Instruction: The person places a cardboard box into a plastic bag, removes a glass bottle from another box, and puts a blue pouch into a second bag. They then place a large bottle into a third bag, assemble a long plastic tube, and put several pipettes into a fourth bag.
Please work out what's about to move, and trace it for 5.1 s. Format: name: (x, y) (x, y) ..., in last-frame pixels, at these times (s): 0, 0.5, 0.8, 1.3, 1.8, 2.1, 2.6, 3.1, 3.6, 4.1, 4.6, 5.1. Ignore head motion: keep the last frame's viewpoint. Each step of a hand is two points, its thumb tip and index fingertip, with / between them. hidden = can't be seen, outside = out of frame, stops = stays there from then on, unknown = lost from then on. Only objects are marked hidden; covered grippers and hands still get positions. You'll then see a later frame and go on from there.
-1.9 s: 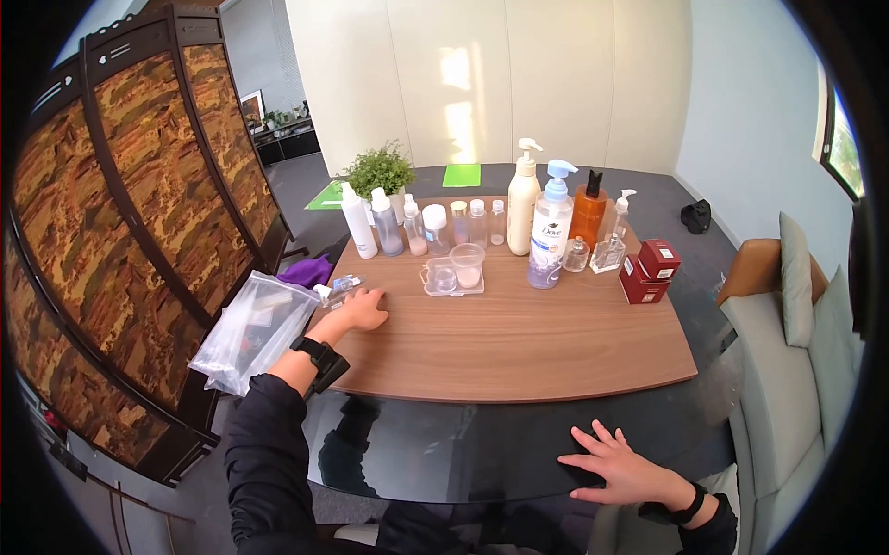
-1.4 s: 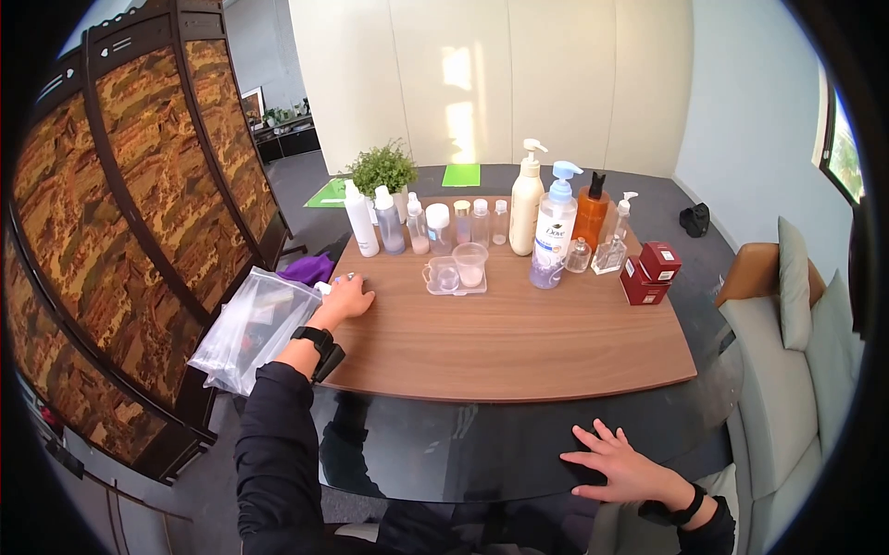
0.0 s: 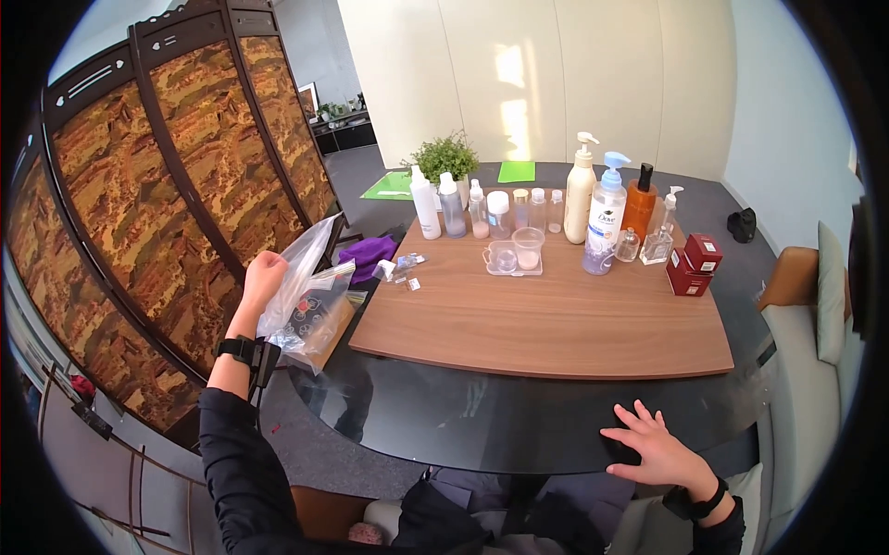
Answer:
clear zip bag of plastic pipettes: (294, 280) (305, 287) (321, 295) (300, 274) (470, 281) (592, 365) (565, 393) (526, 376) (492, 414) (510, 422) (543, 419) (535, 423)
left hand: (282, 264)/(281, 265) (291, 272)/(289, 270) (312, 300)/(306, 290) (281, 267)/(283, 270) (421, 287)/(434, 284) (549, 355)/(562, 361) (516, 417)/(522, 366) (436, 375)/(449, 363) (421, 371)/(423, 362) (488, 474)/(511, 416) (526, 460)/(538, 411) (505, 410)/(518, 377)

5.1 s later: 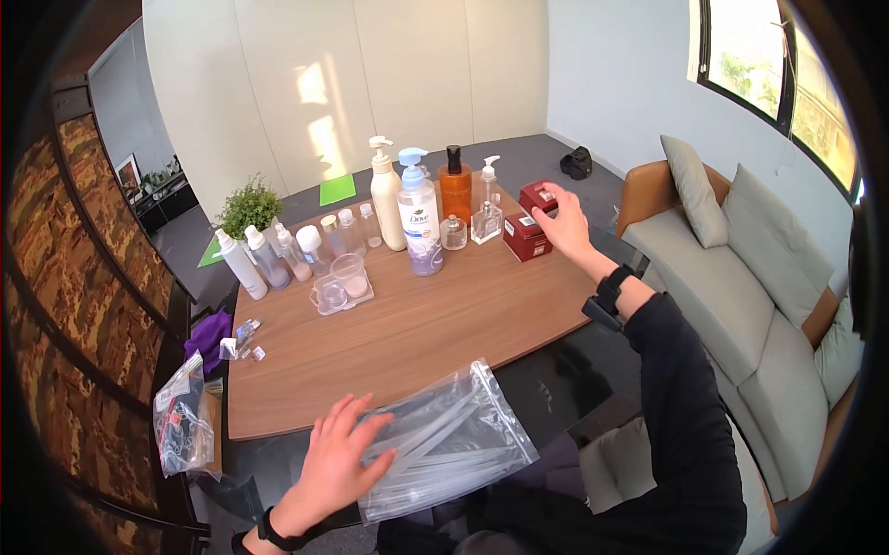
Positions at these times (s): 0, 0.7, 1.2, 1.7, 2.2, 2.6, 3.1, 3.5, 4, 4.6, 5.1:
small dark red cardboard box: (539, 198) (367, 289) (382, 267) (375, 272) (368, 279) (367, 282) (371, 274) (373, 289) (373, 287) (379, 303) (379, 305)
left hand: (391, 454)/(385, 419) (338, 288)/(345, 269) (372, 307)/(345, 255) (377, 304)/(341, 252) (358, 310)/(330, 250) (347, 318)/(324, 254) (365, 319)/(326, 250) (389, 324)/(335, 252) (378, 328)/(353, 262) (388, 335)/(362, 267) (387, 340)/(363, 271)
right hand: (530, 211)/(544, 186) (373, 314)/(372, 239) (391, 258)/(379, 252) (391, 259)/(378, 263) (374, 302)/(376, 251) (378, 292)/(376, 251) (380, 305)/(379, 238) (392, 325)/(372, 241) (387, 327)/(378, 240) (412, 330)/(382, 257) (407, 331)/(381, 261)

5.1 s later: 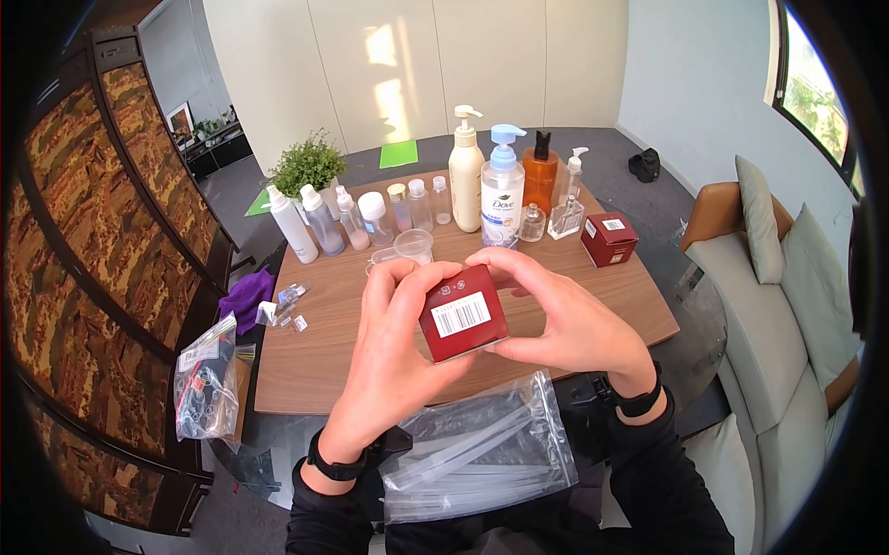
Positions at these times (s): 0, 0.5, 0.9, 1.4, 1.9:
small dark red cardboard box: (463, 311) (461, 312) (461, 310) (492, 304) (506, 324)
left hand: (463, 350)/(452, 270) (460, 349)/(448, 255) (460, 347)/(449, 252) (463, 356)/(471, 278) (456, 349)/(476, 289)
right hand: (491, 346)/(474, 259) (491, 346)/(475, 259) (491, 348)/(475, 257) (504, 353)/(494, 247) (503, 373)/(493, 258)

